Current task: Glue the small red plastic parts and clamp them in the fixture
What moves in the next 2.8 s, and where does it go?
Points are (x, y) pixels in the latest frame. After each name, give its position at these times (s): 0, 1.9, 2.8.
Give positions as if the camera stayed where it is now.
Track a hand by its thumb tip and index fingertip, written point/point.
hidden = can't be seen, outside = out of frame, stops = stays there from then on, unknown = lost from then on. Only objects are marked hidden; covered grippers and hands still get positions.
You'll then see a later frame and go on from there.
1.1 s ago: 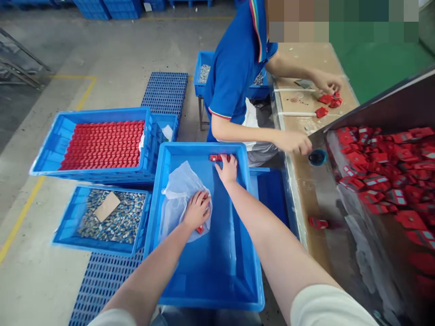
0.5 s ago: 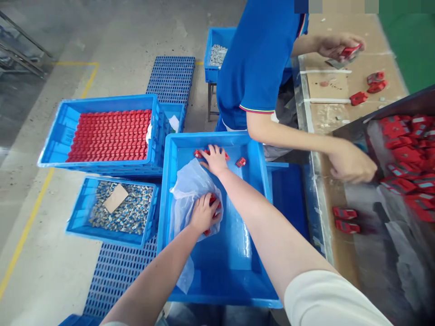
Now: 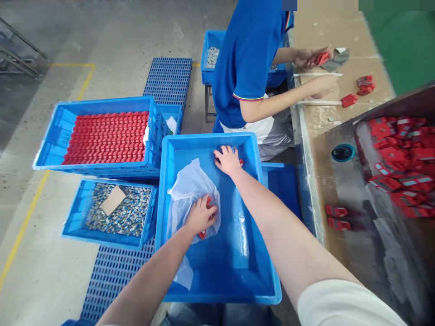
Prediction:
bunch of small red plastic parts: (224, 156) outside hidden
bunch of small red plastic parts: (207, 214) hidden (216, 221)
right hand: (214, 160)/(213, 153) outside (238, 188)/(231, 182)

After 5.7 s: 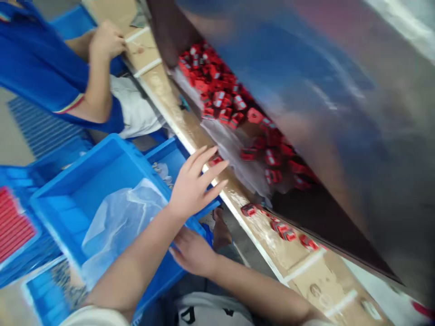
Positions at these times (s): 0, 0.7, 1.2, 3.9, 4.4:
shallow blue plastic tray: (116, 226) (147, 219) (78, 323) outside outside
blue bin with a few small parts: hidden hidden (100, 239) (162, 195) (168, 195)
crumpled white sheet: hidden hidden (114, 223) (114, 223) (129, 216)
right hand: (173, 251)/(165, 237) (181, 230)/(190, 222) (116, 285)/(124, 261) (170, 244)/(167, 238) (181, 215)/(182, 214)

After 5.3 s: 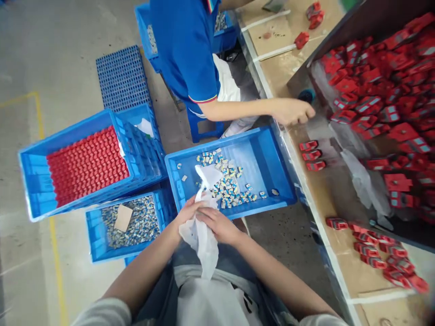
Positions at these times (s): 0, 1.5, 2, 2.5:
crumpled white sheet: (201, 231) (199, 206) (151, 259) (147, 270)
right hand: (208, 226)/(197, 216) (220, 202)/(219, 200) (185, 238)/(182, 239) (205, 232)/(202, 231)

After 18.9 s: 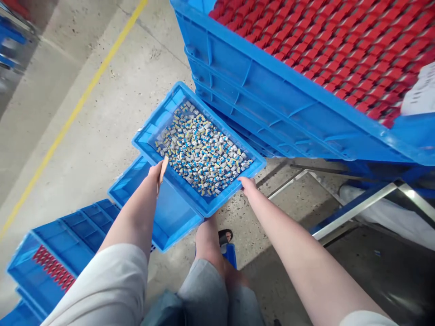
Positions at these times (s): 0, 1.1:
blue bin full of small parts: (198, 149) (254, 308)
right hand: (238, 175)/(239, 176) outside

